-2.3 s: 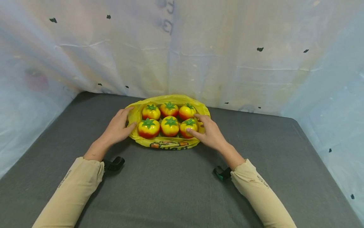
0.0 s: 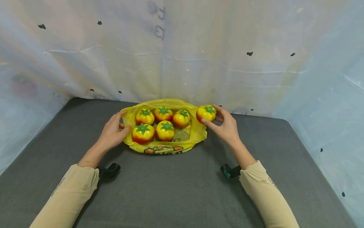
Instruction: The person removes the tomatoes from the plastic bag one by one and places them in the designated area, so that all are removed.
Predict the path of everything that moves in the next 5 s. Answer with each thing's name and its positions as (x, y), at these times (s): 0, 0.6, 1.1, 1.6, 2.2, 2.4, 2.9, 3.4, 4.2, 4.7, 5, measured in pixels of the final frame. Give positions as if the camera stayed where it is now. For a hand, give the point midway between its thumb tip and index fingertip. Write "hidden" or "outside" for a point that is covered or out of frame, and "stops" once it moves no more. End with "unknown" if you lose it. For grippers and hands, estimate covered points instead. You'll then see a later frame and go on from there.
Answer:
yellow-red tomato: (206, 114) (215, 114) (215, 118) stops
right hand: (206, 113) (215, 113) (215, 116) (216, 116) (218, 110) (214, 108) (197, 108) (186, 110) (181, 114) stops

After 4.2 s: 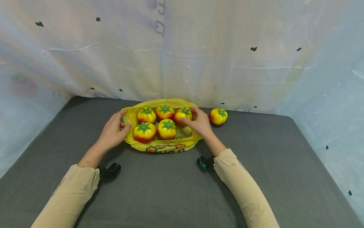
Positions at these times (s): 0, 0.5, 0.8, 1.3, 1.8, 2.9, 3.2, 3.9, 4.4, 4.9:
yellow-red tomato: (183, 117) (183, 116) (184, 115) (188, 114) (195, 114) (221, 117) (229, 118) (239, 120) stops
right hand: (183, 113) (182, 114) (183, 113) (188, 112) (195, 113) (221, 116) (228, 117) (239, 119) stops

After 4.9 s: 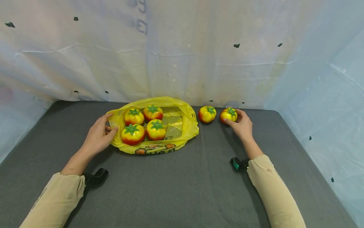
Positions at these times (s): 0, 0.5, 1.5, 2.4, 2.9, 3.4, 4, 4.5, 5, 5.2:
yellow-red tomato: (156, 129) (156, 129) (156, 129) (156, 129) (156, 129) (156, 129) (156, 129) (156, 130) (164, 128) (167, 127)
right hand: (230, 114) (230, 113) (221, 109) (186, 114) (173, 118) (163, 123) (155, 127) (155, 128) (162, 128) (166, 127)

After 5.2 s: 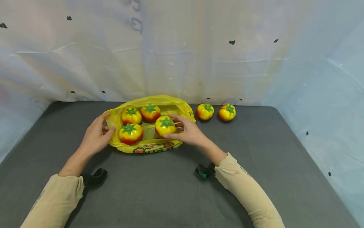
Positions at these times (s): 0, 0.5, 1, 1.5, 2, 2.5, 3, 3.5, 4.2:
yellow-red tomato: (165, 126) (176, 126) (185, 126) (195, 126) (205, 127) (216, 126) (224, 126) (234, 126) (245, 122)
right hand: (164, 126) (175, 125) (185, 125) (194, 126) (205, 126) (216, 125) (224, 124) (235, 124) (245, 120)

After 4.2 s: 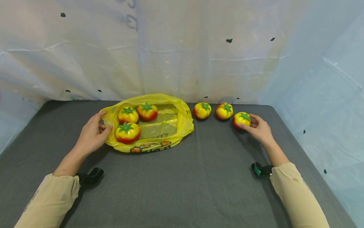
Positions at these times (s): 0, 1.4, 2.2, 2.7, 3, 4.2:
yellow-red tomato: (242, 121) (244, 112) stops
right hand: (243, 118) (247, 111) (247, 109) (235, 110) (227, 110) (205, 108)

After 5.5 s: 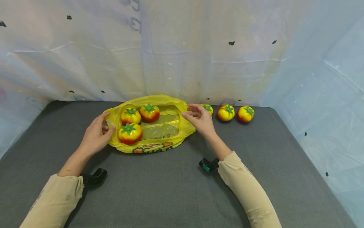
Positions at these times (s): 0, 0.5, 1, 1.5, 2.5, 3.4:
right hand: (183, 110) (172, 110) (164, 110) (155, 110) (150, 111) (153, 114)

